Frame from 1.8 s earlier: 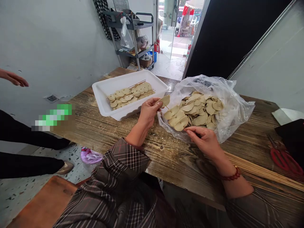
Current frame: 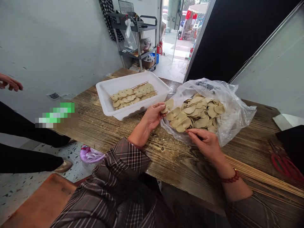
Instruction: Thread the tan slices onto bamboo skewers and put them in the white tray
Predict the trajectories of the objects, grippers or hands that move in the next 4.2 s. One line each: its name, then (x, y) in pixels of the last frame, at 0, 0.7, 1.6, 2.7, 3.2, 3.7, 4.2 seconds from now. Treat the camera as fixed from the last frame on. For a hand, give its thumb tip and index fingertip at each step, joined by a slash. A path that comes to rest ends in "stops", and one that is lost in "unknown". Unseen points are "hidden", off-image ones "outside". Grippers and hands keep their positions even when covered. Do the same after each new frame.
bamboo skewer loaded with tan slices: (179, 121) (180, 120) (180, 118) (177, 118) (177, 118) (178, 116) (180, 115)
round tan slice: (169, 106) (171, 105) (173, 105) (170, 103) (172, 105) (174, 103) (176, 103)
left hand: (167, 106)/(165, 105) (169, 107)/(167, 106) (171, 107)/(170, 106) (171, 103)/(175, 102) (174, 106)/(178, 105) (171, 104)/(176, 103) (184, 118)/(184, 111)

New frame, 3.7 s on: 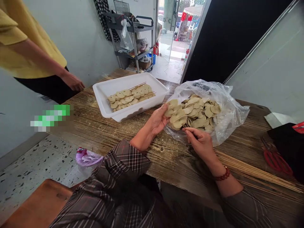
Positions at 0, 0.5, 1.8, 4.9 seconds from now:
bamboo skewer loaded with tan slices: (177, 117) (178, 115) (184, 103) (139, 95)
round tan slice: (172, 104) (174, 104) (171, 89) hidden
left hand: (170, 105)/(175, 104) (182, 118)/(182, 112) (170, 107)/(174, 112) unknown
right hand: (186, 132)/(182, 131) (186, 131)/(182, 131) (183, 118)/(182, 118) (134, 96)/(133, 98)

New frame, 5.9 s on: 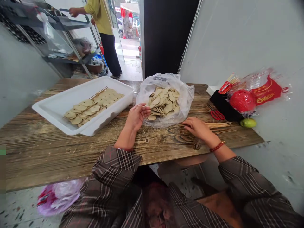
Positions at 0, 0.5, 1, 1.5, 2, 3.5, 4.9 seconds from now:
thin bamboo skewer: hidden hidden (188, 121) (176, 124) (176, 126) (172, 130) (172, 131)
left hand: (143, 104)/(146, 104) (144, 104)/(146, 105) (144, 105)/(145, 105) (151, 115)/(153, 114) (152, 115)/(152, 115) (150, 108)/(147, 107) (151, 109)/(149, 110)
right hand: (185, 126)/(183, 126) (183, 126)/(182, 126) (179, 100)/(176, 102) (165, 106)/(162, 104) (163, 110)/(159, 109) (158, 118)/(154, 118) (158, 118)/(156, 121)

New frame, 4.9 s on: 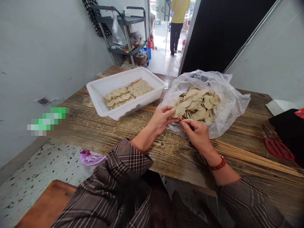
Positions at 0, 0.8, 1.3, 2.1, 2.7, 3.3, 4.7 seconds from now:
thin bamboo skewer: (196, 144) (197, 145) (198, 145) (190, 134) (203, 127) (210, 123) (202, 125)
round tan slice: (179, 111) (181, 112) (179, 110) (177, 107) (197, 105) (208, 102) (197, 106)
right hand: (182, 123)/(180, 125) (183, 122)/(180, 124) (183, 121)/(181, 125) (181, 122)/(177, 124) (198, 113)/(194, 115) (206, 109)/(201, 111) (198, 113)/(194, 115)

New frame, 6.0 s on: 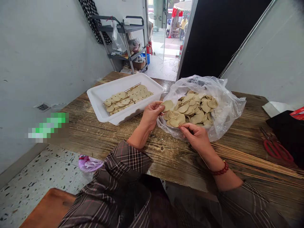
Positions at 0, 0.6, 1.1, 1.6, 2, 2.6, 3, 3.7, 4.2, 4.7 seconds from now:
thin bamboo skewer: (187, 134) (187, 134) (187, 134) (188, 135) (189, 136) (189, 136) (190, 136) (192, 141) (195, 143) (194, 146)
round tan slice: (168, 106) (168, 107) (169, 108) (169, 107) (170, 108) (171, 110) (172, 110) (174, 111) stops
left hand: (167, 106)/(164, 104) (168, 108)/(167, 106) (172, 111)/(170, 109) (168, 108)/(165, 106) (168, 108)/(166, 108) (171, 109)/(168, 109) (170, 109)/(168, 109) (174, 110)/(172, 110) (177, 114)/(174, 112) (176, 111)/(178, 111)

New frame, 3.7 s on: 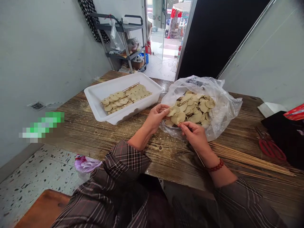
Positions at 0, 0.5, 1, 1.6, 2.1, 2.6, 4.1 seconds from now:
thin bamboo skewer: (190, 141) (192, 143) (192, 146) (187, 138) (184, 126) (198, 126) (184, 133)
round tan slice: (178, 118) (178, 118) (177, 118) (173, 115) (180, 118) (194, 110) (176, 122)
round tan slice: (173, 111) (174, 111) (173, 111) (170, 108) (176, 113) (191, 103) (171, 118)
round tan slice: hidden hidden hidden hidden hidden (174, 116) (159, 102)
left hand: (173, 110)/(170, 110) (175, 114)/(173, 112) (175, 111)/(177, 111) (172, 108)/(173, 107) (180, 113)/(181, 114) (170, 114)/(172, 111) (159, 103)/(157, 102)
right hand: (180, 125)/(177, 127) (181, 125)/(177, 128) (179, 126)/(176, 128) (179, 126)/(176, 128) (182, 124)/(181, 130) (195, 116)/(192, 119) (180, 128)/(179, 133)

